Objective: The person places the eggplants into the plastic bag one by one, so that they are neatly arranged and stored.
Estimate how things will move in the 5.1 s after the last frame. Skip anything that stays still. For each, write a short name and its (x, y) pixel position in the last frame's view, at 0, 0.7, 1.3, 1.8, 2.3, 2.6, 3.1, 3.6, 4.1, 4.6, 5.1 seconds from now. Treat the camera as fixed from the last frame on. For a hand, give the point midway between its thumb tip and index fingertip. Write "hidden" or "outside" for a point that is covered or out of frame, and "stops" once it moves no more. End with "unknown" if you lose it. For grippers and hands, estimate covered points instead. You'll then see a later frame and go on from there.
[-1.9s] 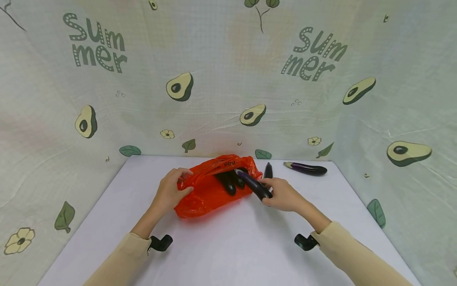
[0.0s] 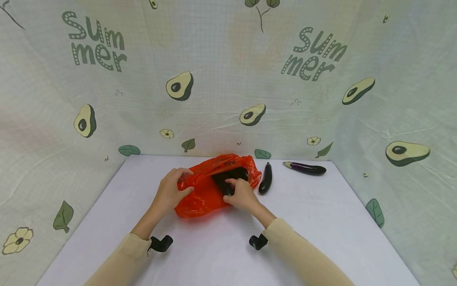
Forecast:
dark purple eggplant: (267, 180) (267, 180) (267, 180) (267, 180) (267, 180) (267, 178) (267, 178) (268, 177) (273, 178) (276, 180) (280, 178)
right hand: (225, 191) (222, 194) (220, 189) (226, 186) (259, 175) (267, 176) (269, 180) (272, 182) (278, 185) (283, 186) (287, 185)

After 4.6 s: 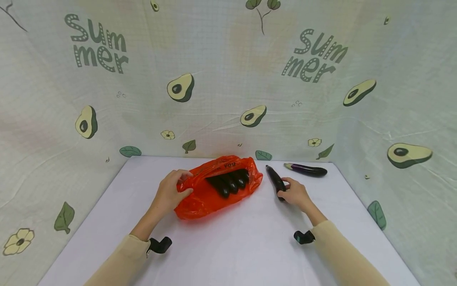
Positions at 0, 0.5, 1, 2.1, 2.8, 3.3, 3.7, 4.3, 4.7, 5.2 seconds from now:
dark purple eggplant: (276, 182) (280, 179) (275, 180) (246, 192) (225, 189) (216, 189) (213, 191) stops
right hand: (283, 188) (288, 186) (282, 188) (253, 199) (227, 193) (220, 194) (216, 197) (214, 198) (216, 196) (269, 177)

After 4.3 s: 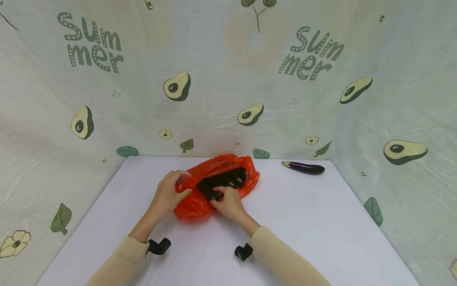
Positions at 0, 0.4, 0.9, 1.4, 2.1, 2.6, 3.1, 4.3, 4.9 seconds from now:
purple eggplant with pale green stem: (304, 168) (304, 168) (304, 168) (304, 168) (303, 168) (301, 169) (300, 172) (286, 178) (255, 190)
right hand: (212, 197) (214, 195) (267, 175) (310, 166) (315, 170) (314, 172) (311, 176) (296, 184) (265, 197)

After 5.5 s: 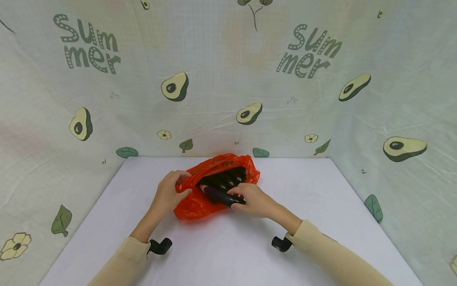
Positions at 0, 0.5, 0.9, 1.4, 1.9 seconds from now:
purple eggplant with pale green stem: (224, 198) (210, 192) (201, 196) (199, 198) (198, 199)
right hand: (231, 203) (213, 198) (203, 201) (201, 204) (200, 204)

